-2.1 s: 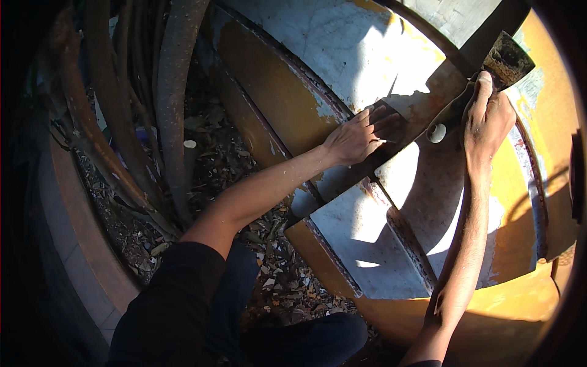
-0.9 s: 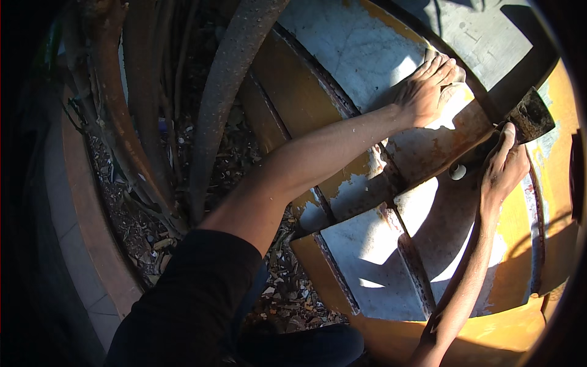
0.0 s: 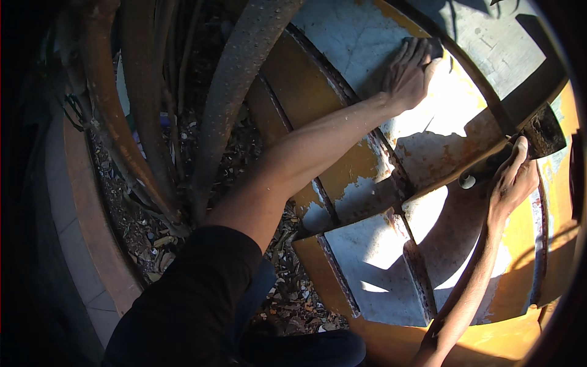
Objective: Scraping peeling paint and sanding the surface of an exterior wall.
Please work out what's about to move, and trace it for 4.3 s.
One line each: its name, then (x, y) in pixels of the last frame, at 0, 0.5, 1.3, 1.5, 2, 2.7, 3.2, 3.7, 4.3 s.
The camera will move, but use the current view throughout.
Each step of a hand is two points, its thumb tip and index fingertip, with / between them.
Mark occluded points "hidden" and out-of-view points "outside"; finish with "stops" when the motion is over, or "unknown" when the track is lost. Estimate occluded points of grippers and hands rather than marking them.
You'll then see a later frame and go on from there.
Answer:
sandpaper sheet: (429, 49) (444, 88) (393, 125) (384, 120) (417, 160) (429, 68) (419, 28) (391, 14) (357, 35)
left hand: (439, 76)/(434, 54) (427, 108)/(438, 86) (394, 153)/(397, 127) (385, 140)/(385, 118) (403, 171)/(412, 156) (429, 99)/(427, 69) (426, 45)/(421, 21) (399, 25)/(389, 7) (379, 53)/(370, 47)
right hand: (521, 137)/(513, 146) (522, 133)/(511, 148) (520, 131)/(510, 137) (511, 128)/(503, 150) (519, 127)/(507, 143) (521, 134)/(505, 145) (521, 140)/(513, 143) (525, 146)/(516, 145) (521, 136)/(510, 148)

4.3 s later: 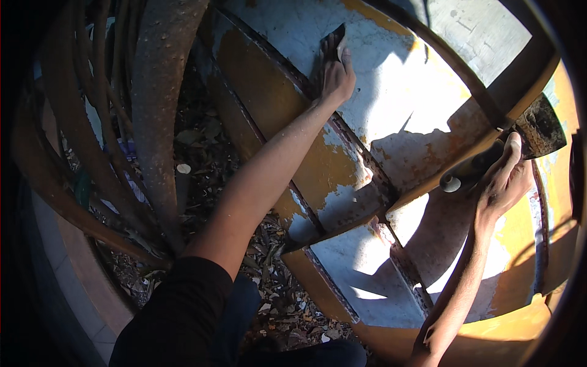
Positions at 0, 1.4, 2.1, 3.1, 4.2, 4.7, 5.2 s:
sandpaper sheet: (335, 41) (347, 78) (369, 104) (375, 177) hidden hidden (355, 211)
paint scraper: (526, 138) (525, 142) (521, 139) (405, 190) (353, 161) (308, 186) (319, 194)
left hand: (360, 58)/(350, 52) (345, 81)/(331, 70) (374, 116)/(361, 92) (361, 166)/(362, 142) (346, 198)/(344, 191) (313, 217)/(306, 203) (320, 246)/(312, 242)
right hand: (517, 136)/(505, 149) (511, 134)/(499, 153) (508, 128)/(495, 154) (400, 195)/(386, 204) (356, 182)/(356, 175) (310, 200)/(320, 195) (331, 218)/(339, 218)

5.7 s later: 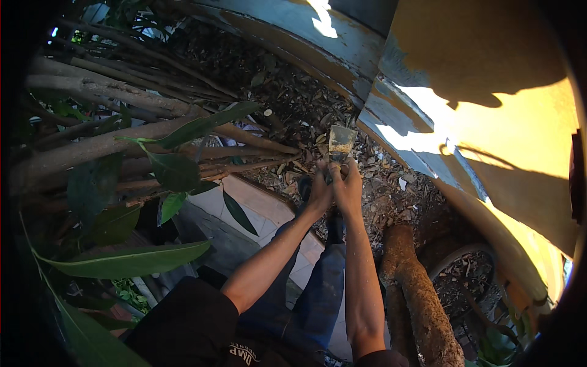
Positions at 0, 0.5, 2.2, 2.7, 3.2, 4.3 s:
sandpaper sheet: hidden hidden (172, 252) (160, 239) (134, 200) (122, 117)
paint scraper: (340, 149) (351, 173) (161, 255) (147, 235) (126, 194) (179, 50)
left hand: (334, 164)/(338, 167) (349, 201)/(340, 201) (169, 253)/(161, 244) (149, 237)/(151, 231) (120, 183)/(131, 180) (122, 95)/(120, 87)
right hand: (332, 165)/(340, 159) (342, 192)/(343, 197) (161, 259)/(164, 255) (149, 243)/(147, 234) (125, 201)/(128, 191) (174, 37)/(189, 24)

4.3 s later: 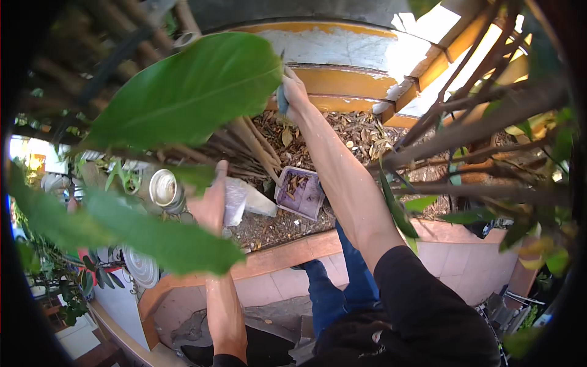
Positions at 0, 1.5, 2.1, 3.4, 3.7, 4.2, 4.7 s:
sandpaper sheet: (233, 202) (306, 124) (308, 132) (283, 234) (279, 260) (258, 279) (276, 259)
paint scraper: (283, 92) (270, 50) (260, 50) (311, 129) (271, 191) (231, 227) (247, 198)
left hand: (225, 165)/(199, 163) (295, 113)/(264, 108) (297, 118)/(279, 117) (282, 195)/(270, 189) (280, 233)/(279, 222) (254, 249)/(254, 249) (270, 227)/(266, 226)
right hand: (282, 74)/(284, 63) (276, 52)/(271, 51) (259, 52)/(257, 53) (304, 136)/(299, 132) (272, 208)/(270, 203) (275, 144)/(283, 123) (249, 132)/(257, 117)

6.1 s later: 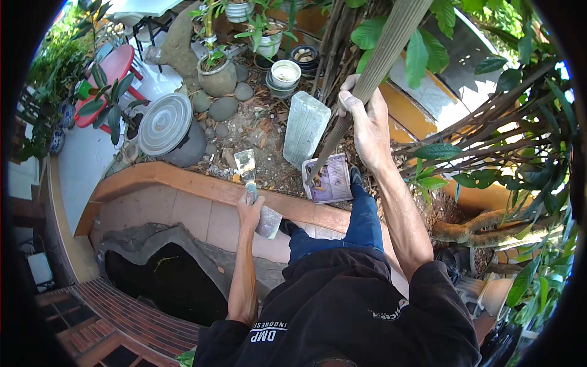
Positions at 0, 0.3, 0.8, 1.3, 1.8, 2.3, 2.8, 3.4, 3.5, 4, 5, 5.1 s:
sandpaper sheet: (269, 222) (254, 240) (243, 238) (204, 136) (208, 84) (202, 96) (196, 110) (200, 102) (199, 102) (204, 100) (173, 149) (173, 146)
paint scraper: (248, 174) (223, 200) (204, 209) (172, 102) (191, 53) (183, 66) (178, 84) (181, 72) (179, 73) (186, 68) (151, 119) (152, 115)
purple long-handled dustpan: (327, 178) (301, 182) (261, 171) (234, 131) (232, 100) (228, 104) (220, 114) (223, 114) (221, 115) (220, 114) (192, 150) (210, 153)
left hand: (261, 197)/(258, 201) (241, 218)/(240, 222) (225, 220)/(226, 226) (196, 112)/(190, 109) (205, 66)/(197, 66) (201, 74)/(193, 76) (194, 89)/(187, 91) (198, 80)/(189, 84) (197, 80)/(188, 83) (201, 78)/(193, 80) (168, 127)/(164, 125) (171, 125)/(164, 123)
right hand: (345, 93)/(343, 90) (256, 61)/(260, 56) (196, 23)/(199, 19) (175, 33)/(176, 29) (181, 36)/(179, 36) (168, 46)/(165, 44) (159, 62)/(157, 61) (170, 52)/(176, 52) (172, 52)/(179, 49) (180, 46)/(190, 41) (132, 105)/(141, 93) (153, 94)/(160, 87)

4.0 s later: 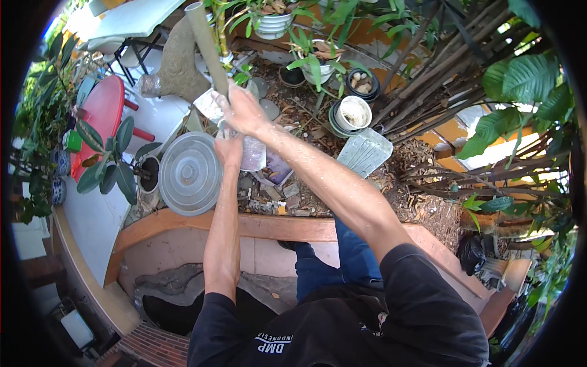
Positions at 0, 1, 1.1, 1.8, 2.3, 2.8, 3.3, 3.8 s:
sandpaper sheet: (253, 154) (240, 232) (238, 227) (239, 153) (237, 147) (238, 134) (243, 134) (248, 141)
paint scraper: (216, 112) (195, 200) (193, 192) (202, 106) (208, 94) (216, 93) (217, 88) (219, 100)
purple long-handled dustpan: (275, 167) (275, 211) (274, 199) (269, 169) (281, 164) (267, 163) stops
left hand: (242, 126)/(228, 126) (226, 208)/(215, 202) (227, 203)/(213, 198) (233, 124)/(223, 121) (234, 118)/(225, 115) (240, 109)/(231, 102) (247, 108)/(233, 106) (249, 116)/(232, 111)
right hand: (215, 94)/(224, 82) (185, 223)/(186, 193) (208, 191)/(208, 171) (317, 95)/(320, 92) (319, 92)/(321, 92) (317, 99)/(322, 92) (333, 113)/(331, 107) (380, 149)/(380, 146)

